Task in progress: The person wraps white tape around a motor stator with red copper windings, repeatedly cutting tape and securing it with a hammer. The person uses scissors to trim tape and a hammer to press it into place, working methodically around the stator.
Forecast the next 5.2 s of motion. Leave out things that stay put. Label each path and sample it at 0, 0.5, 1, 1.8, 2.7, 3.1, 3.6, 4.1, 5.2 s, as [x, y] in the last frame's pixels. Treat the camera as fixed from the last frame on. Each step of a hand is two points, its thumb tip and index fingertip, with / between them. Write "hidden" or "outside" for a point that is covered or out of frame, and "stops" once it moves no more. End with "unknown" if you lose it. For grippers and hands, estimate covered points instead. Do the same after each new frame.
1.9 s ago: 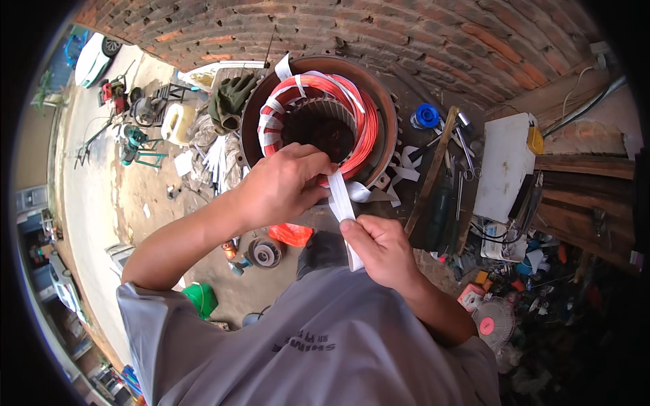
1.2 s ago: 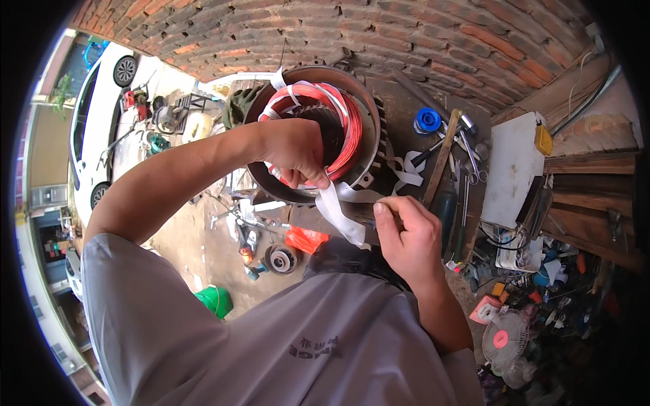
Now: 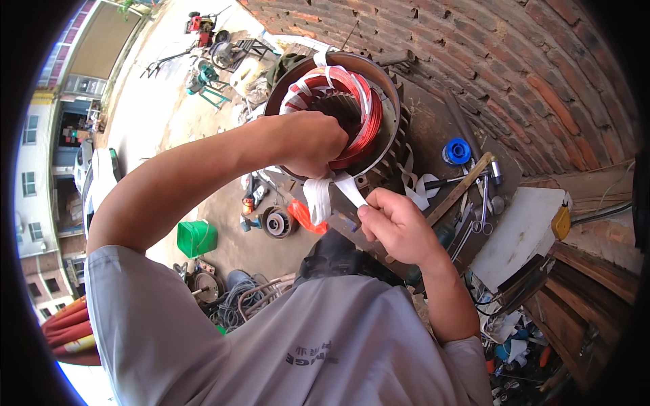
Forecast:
long white tape strip: [343, 188] [348, 180] [378, 166] [395, 173] [370, 190] [494, 196] [479, 180] [399, 175] [354, 158]
left hand: [323, 173]/[313, 158] [328, 175]/[322, 163] [332, 170]/[335, 165] [335, 171]/[342, 164] [340, 169]/[345, 164] [330, 165]/[331, 160] [329, 161]/[326, 156] [324, 171]/[329, 168] [343, 208]/[336, 166]
right hand: [359, 210]/[364, 223] [372, 175]/[388, 194] [417, 156]/[428, 177] [457, 149]/[440, 175] [392, 141]/[395, 180] unknown

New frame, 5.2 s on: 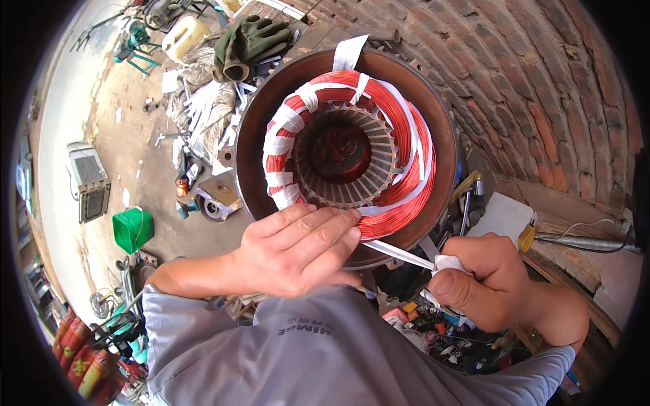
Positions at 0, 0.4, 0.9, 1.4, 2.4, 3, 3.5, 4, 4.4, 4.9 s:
motor stator with red windings: [345, 157] [345, 157] [345, 157] [354, 157] [391, 167] stops
long white tape strip: [404, 256] [413, 254] [419, 253] [464, 137] [480, 217] [372, 351] outside [326, 400] [353, 393] [381, 366]
left hand: [352, 272]/[348, 227] [355, 272]/[332, 240] [358, 267]/[337, 236] [202, 202]/[200, 165] [295, 72]/[305, 86] [355, 327]/[386, 314] [113, 405]/[92, 385] [94, 296]/[95, 280] [189, 285]/[172, 260] [361, 389]/[341, 378]
right hand: [431, 288]/[442, 299] [446, 301]/[464, 301] [525, 251]/[497, 266] [474, 136]/[468, 96] [481, 213]/[486, 200] outside outside [486, 385]/[490, 380] [462, 396]/[468, 396] [412, 348]/[415, 345]

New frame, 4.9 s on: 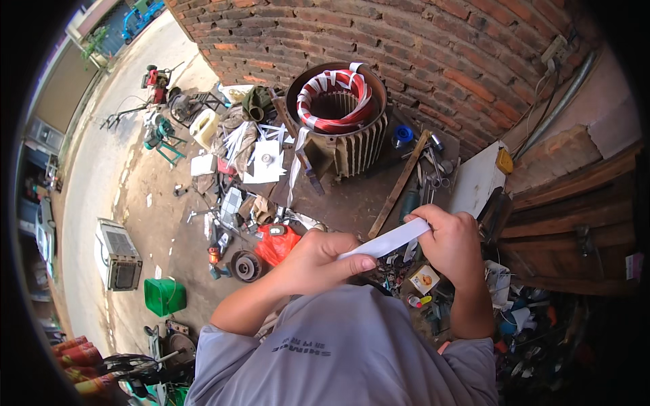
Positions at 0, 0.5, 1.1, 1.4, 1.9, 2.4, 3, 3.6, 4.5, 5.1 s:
long white tape strip: [388, 242] [366, 222] [346, 153] [316, 149] [314, 134] [315, 134] [315, 132] [315, 144] [336, 169] [332, 161]
thin red wire needle: hidden hidden [328, 162] [310, 168] [313, 153] [313, 154] [316, 155] [352, 148] hidden hidden
left hand: [373, 266]/[354, 274] [287, 273]/[276, 279] [308, 167]/[324, 166] [294, 155]/[305, 161] [289, 146]/[292, 158] [289, 143]/[295, 154] [285, 149]/[294, 156] [284, 150]/[292, 161] [336, 138]/[340, 139] [353, 136]/[345, 136]
right hand: [412, 220]/[415, 218] [453, 166]/[450, 151] [318, 184]/[329, 170] [303, 197]/[310, 181] [318, 158]/[328, 138] [315, 162]/[322, 138] [324, 158]/[332, 137] [368, 145]/[371, 146] [342, 152]/[345, 151] [320, 181]/[327, 161]

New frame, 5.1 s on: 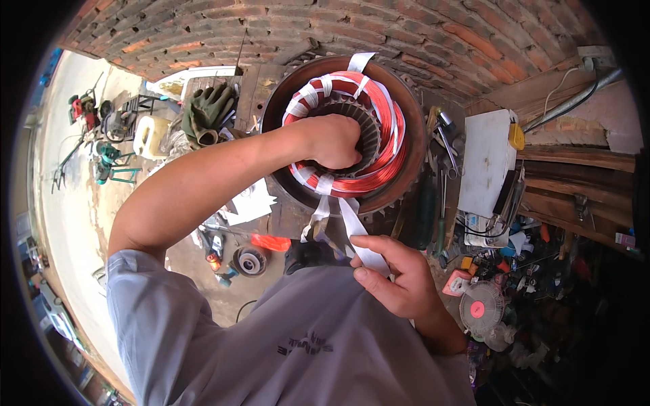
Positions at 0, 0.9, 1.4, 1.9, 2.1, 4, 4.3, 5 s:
long white tape strip: [361, 239] [380, 259] [390, 254] outside outside [498, 197] [506, 214] [482, 243]
thin red wire needle: hidden hidden [269, 4] hidden outside hidden hidden hidden
left hand: [357, 157]/[342, 151] [334, 155]/[325, 147] [274, 31]/[261, 37] unknown
right hand: [357, 276]/[354, 241] [375, 323]/[356, 299] [444, 347]/[379, 316] unknown

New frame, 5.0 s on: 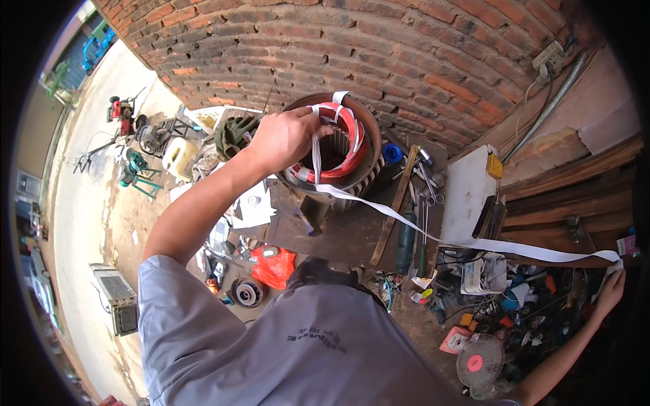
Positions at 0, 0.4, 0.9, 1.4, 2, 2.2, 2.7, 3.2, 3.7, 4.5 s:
long white tape strip: [447, 242] [385, 214] [318, 187] [334, 157] [328, 206] [330, 195] [352, 169] [347, 186] [339, 212] [325, 213]
left hand: [330, 137]/[311, 135] [316, 147]/[317, 151] [319, 159]/[321, 155] [314, 169]/[312, 140] [318, 227]/[325, 208] [319, 228]/[330, 208] [327, 171]/[329, 168] [314, 175]/[317, 175] [331, 220]/[340, 205] [318, 225]/[328, 212]

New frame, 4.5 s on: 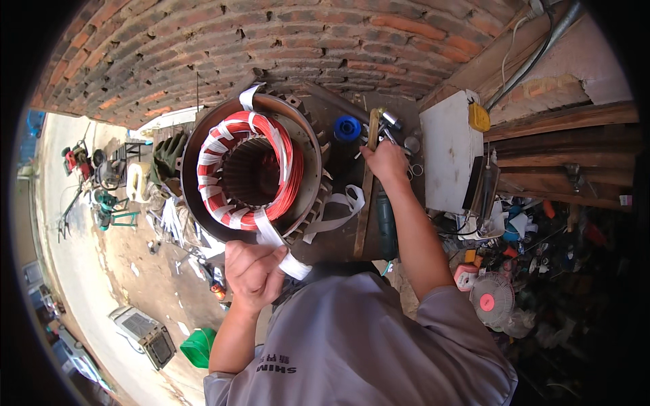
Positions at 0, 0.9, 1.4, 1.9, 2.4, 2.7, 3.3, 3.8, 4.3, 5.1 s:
long white tape strip: [281, 249] [292, 244] [296, 244] [296, 248] [296, 243] [297, 238] [298, 240] [295, 237] [293, 236] [259, 210]
soft-faced hammer: [374, 140] [382, 126] [359, 64] [192, 174] [203, 180] [253, 212] [314, 209] [343, 167] [397, 157] hidden
left hand: [279, 262]/[282, 250] [292, 261]/[293, 251] [302, 266]/[302, 257] [306, 271]/[305, 269] [304, 268]/[304, 263] [305, 264]/[304, 263] [305, 264]/[306, 259] [301, 263]/[300, 255] [298, 261]/[298, 253] [315, 256]/[299, 202]
right hand: [366, 148]/[378, 154] [378, 130]/[381, 139] [417, 102]/[401, 80] [331, 192]/[301, 172] [367, 185]/[305, 157] [414, 209]/[345, 190] [404, 204]/[377, 182] [409, 184]/[402, 144] [403, 173]/[406, 147] [338, 167]/[346, 142]

